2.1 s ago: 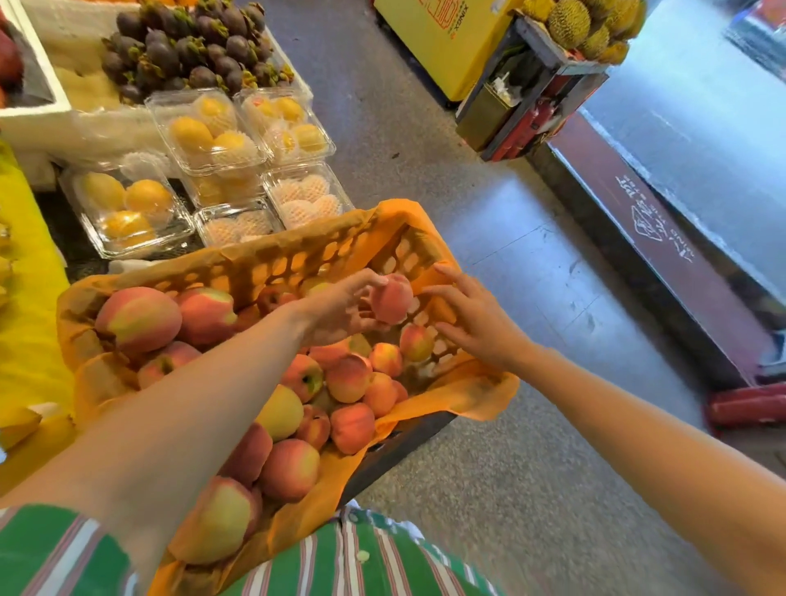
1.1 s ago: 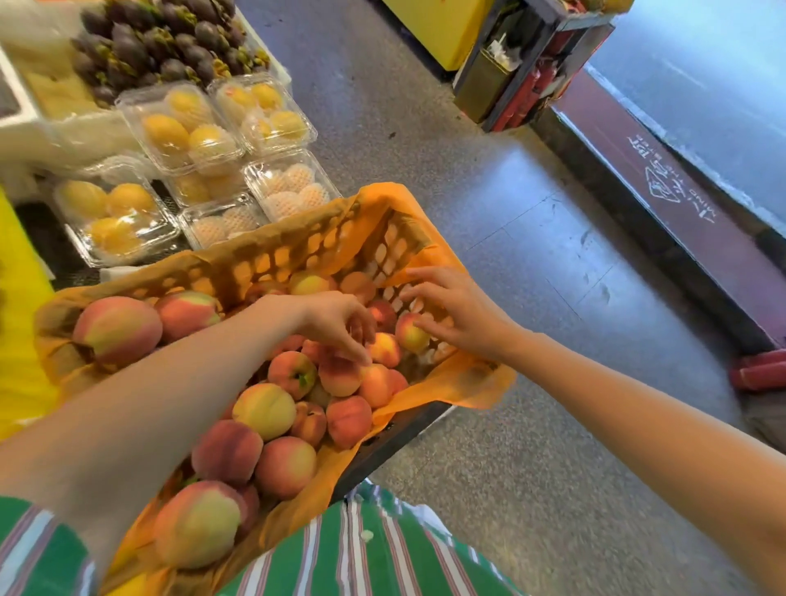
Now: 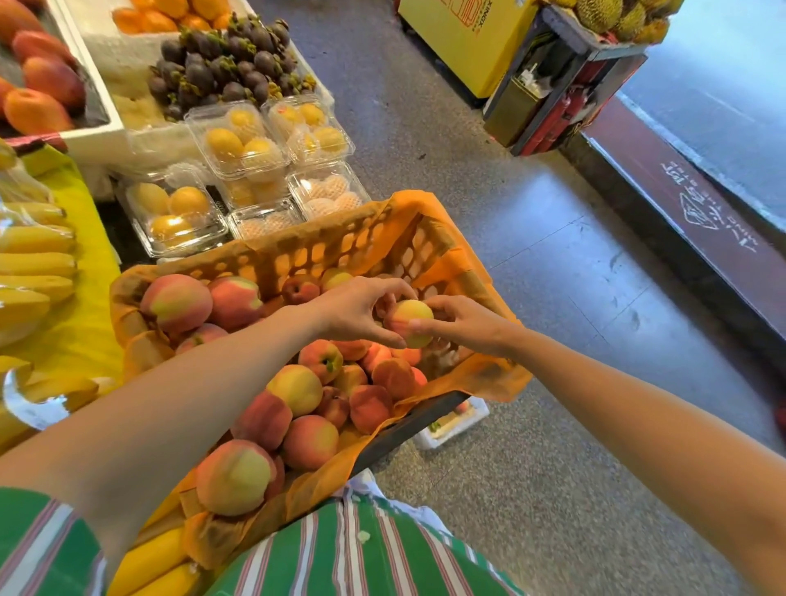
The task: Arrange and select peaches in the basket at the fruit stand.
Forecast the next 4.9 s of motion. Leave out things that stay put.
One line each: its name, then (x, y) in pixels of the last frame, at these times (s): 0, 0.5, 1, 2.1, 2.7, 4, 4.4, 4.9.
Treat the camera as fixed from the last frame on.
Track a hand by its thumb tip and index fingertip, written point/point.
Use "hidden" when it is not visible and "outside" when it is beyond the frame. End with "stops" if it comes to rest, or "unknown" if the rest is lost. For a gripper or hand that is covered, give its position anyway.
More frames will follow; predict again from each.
small yellow and red peach: (411, 322) (428, 335) (430, 362) stops
orange-red peach: (370, 407) (370, 407) (370, 407) (370, 407) (368, 407) (412, 306) (412, 311) (408, 312)
yellow blushed peach: (321, 360) (321, 360) (321, 360) (321, 360) (328, 360) (339, 297) (350, 289) (387, 290)
left hand: (410, 345)/(418, 300) (422, 353)/(432, 311) (413, 378)/(427, 340) (304, 294)/(311, 280) (333, 379)/(328, 336) (345, 300)/(357, 281) (355, 294)/(353, 275) (387, 302)/(385, 277)
right hand: (407, 324)/(407, 324) (466, 345)/(460, 304) (465, 338)/(458, 307) (388, 378)/(374, 354) (370, 428)/(368, 379) (420, 329)/(407, 286) (405, 317)/(395, 280) (390, 315)/(381, 271)

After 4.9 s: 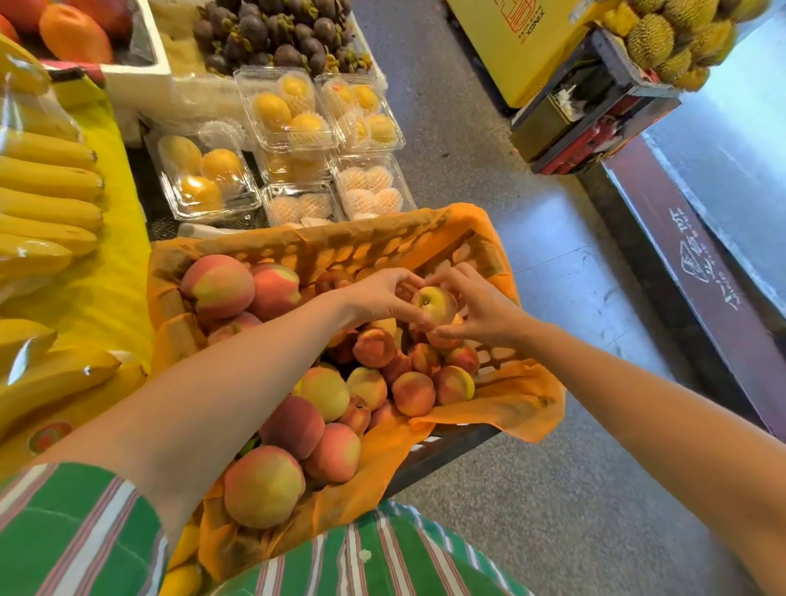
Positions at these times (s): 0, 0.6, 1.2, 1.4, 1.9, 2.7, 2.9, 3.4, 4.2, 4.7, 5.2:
yellow blushed peach: (434, 306) (427, 296) (414, 317) stops
orange-red peach: (375, 347) (375, 347) (375, 346) (375, 348) (420, 354) (463, 309) (438, 292) hidden hidden hidden hidden
yellow peach: (321, 393) (321, 393) (321, 393) (321, 393) (338, 393) (389, 331) (390, 310) (424, 301) (447, 285) (439, 284) (452, 307)
left hand: (430, 319)/(428, 290) (383, 310)/(392, 282) (354, 317)/(364, 302) (347, 353)/(357, 333) (341, 404)/(355, 361) (401, 334)/(403, 301) (400, 310)/(394, 288) (438, 298)/(431, 290) (442, 301)/(428, 277) (398, 296)/(396, 273) (395, 326)/(394, 312)
right hand: (429, 331)/(425, 284) (437, 303)/(435, 279) (380, 367)/(364, 322) (378, 365)/(365, 325) (426, 383)/(412, 336) (462, 330)/(450, 296) (449, 292)/(436, 274) (424, 327)/(419, 274) (446, 311)/(440, 262) (445, 308)/(442, 267) (455, 333)/(438, 278)

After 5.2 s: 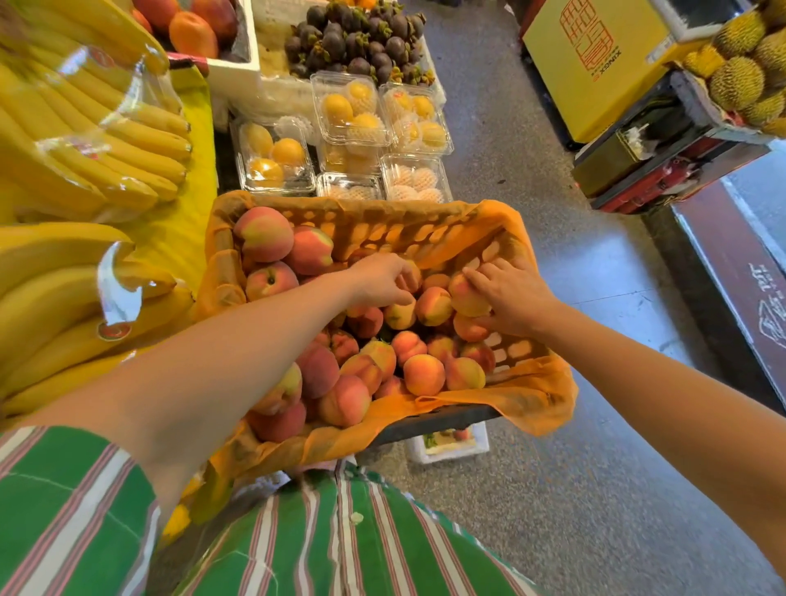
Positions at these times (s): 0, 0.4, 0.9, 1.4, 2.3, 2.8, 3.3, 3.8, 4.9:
yellow peach: (470, 292) (441, 317) hidden hidden hidden hidden hidden hidden hidden
large yellow and pink peach: (279, 388) (279, 388) (273, 382) (340, 340) (431, 301) (442, 289) (449, 294) (434, 305) (434, 305)
dark red peach: (316, 369) (316, 369) (316, 359) (382, 328) (485, 313) (481, 316) (493, 356) (497, 359) (491, 352)
left hand: (412, 301)/(414, 291) (367, 315)/(371, 315) (272, 388)/(293, 350) (335, 351)/(351, 320) (454, 307)/(460, 298) (450, 303)/(466, 282) (455, 311)/(456, 273) (463, 272)/(465, 255) (339, 406)/(372, 385)
right hand: (471, 322)/(463, 268) (427, 327)/(418, 290) (305, 389)/(306, 340) (375, 343)/(373, 308) (479, 314)/(470, 297) (462, 309)/(462, 301) (494, 380)/(483, 341) (489, 368)/(483, 344) (372, 388)/(352, 352)

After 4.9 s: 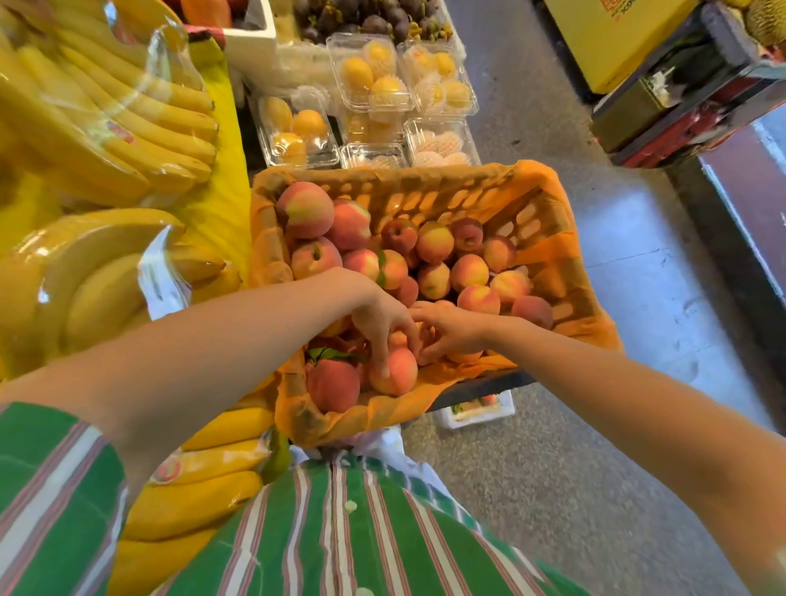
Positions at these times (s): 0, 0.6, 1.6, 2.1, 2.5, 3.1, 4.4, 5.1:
pink peach: (394, 370) (407, 327) (464, 247) (486, 232) (501, 222) stops
orange peach: (415, 340) (465, 333) (523, 279) (504, 273) (496, 271) hidden hidden hidden
large pink peach with green patch: (305, 209) (305, 209) (305, 209) (305, 209) (305, 209) hidden (305, 205) (439, 240)
large red and yellow peach: (348, 225) (348, 225) (348, 225) (348, 225) (348, 225) hidden (358, 218) (498, 262)
left hand: (391, 375)/(417, 354) (406, 328)/(426, 314) (482, 266)/(492, 238) (494, 249)/(490, 207) (492, 232)/(494, 201) (415, 252)/(415, 250) (312, 235)/(313, 179) (457, 223)/(467, 225)
right hand: (417, 357)/(393, 324) (471, 340)/(452, 309) (516, 294)/(510, 259) (502, 277)/(501, 251) (504, 270)/(509, 256) (461, 283)/(455, 276) (343, 230)/(372, 210) (503, 237)/(477, 235)

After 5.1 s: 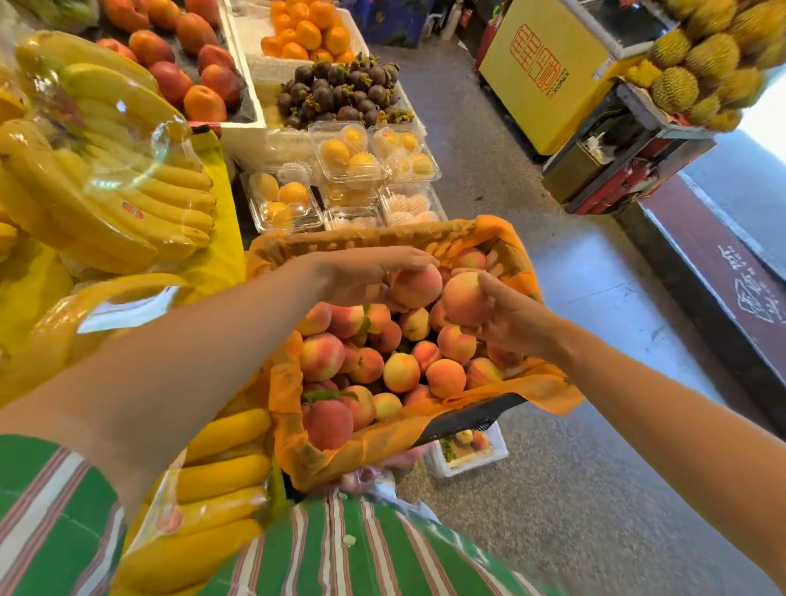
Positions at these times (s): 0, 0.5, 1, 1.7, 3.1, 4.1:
large pink peach with green patch: (416, 284) (455, 286) (445, 276) (454, 273) hidden hidden
large red and yellow peach: (468, 299) (513, 310) (503, 292) (492, 281) stops
pink dimpled peach: (313, 317) (313, 317) (313, 317) (313, 317) (312, 311) (420, 280)
peach with green leaf: (346, 320) (346, 320) (346, 320) (346, 320) (347, 316) (478, 306)
left hand: (430, 268)/(438, 270) (466, 288)/(464, 284) (458, 278)/(447, 265) (465, 285)/(447, 257) (317, 325)/(329, 292) (438, 273)/(433, 267)
right hand: (469, 278)/(448, 278) (507, 323)/(501, 290) (498, 306)/(496, 276) (504, 283)/(501, 273) (346, 336)/(345, 292) (469, 309)/(458, 291)

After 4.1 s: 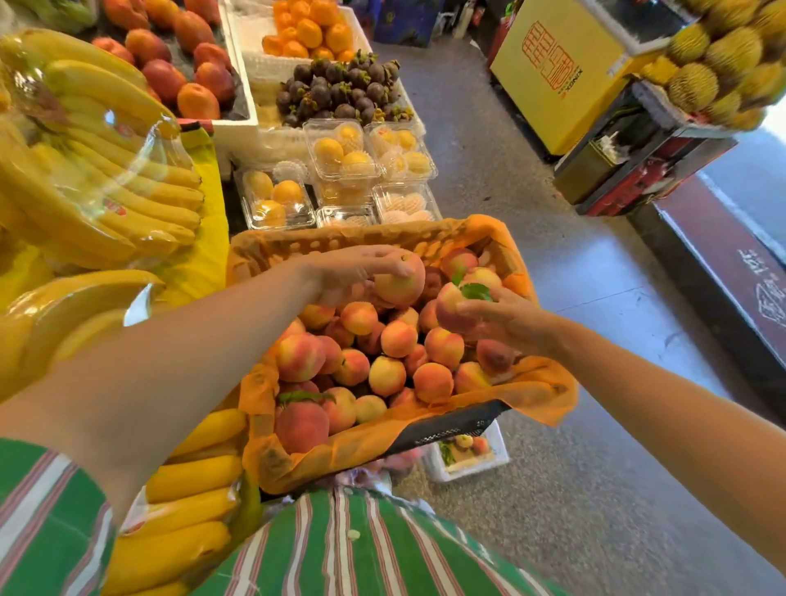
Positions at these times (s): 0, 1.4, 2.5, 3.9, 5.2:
pink dimpled peach: (399, 280) (441, 281) hidden (423, 304) (423, 304)
peach with green leaf: (459, 308) (462, 383) stops
red and yellow peach: (300, 356) (300, 356) (300, 356) (422, 338) (484, 341)
pink-orange peach: (325, 354) (325, 354) (325, 354) (333, 355) (435, 277)
left hand: (417, 273)/(416, 267) (454, 285)/(415, 260) (313, 269)/(312, 262) (331, 370)/(338, 340) (445, 284)/(436, 270)
right hand: (450, 311)/(442, 292) (476, 370)/(464, 348) (373, 330)/(362, 313) (422, 337)/(416, 323) (482, 359)/(470, 318)

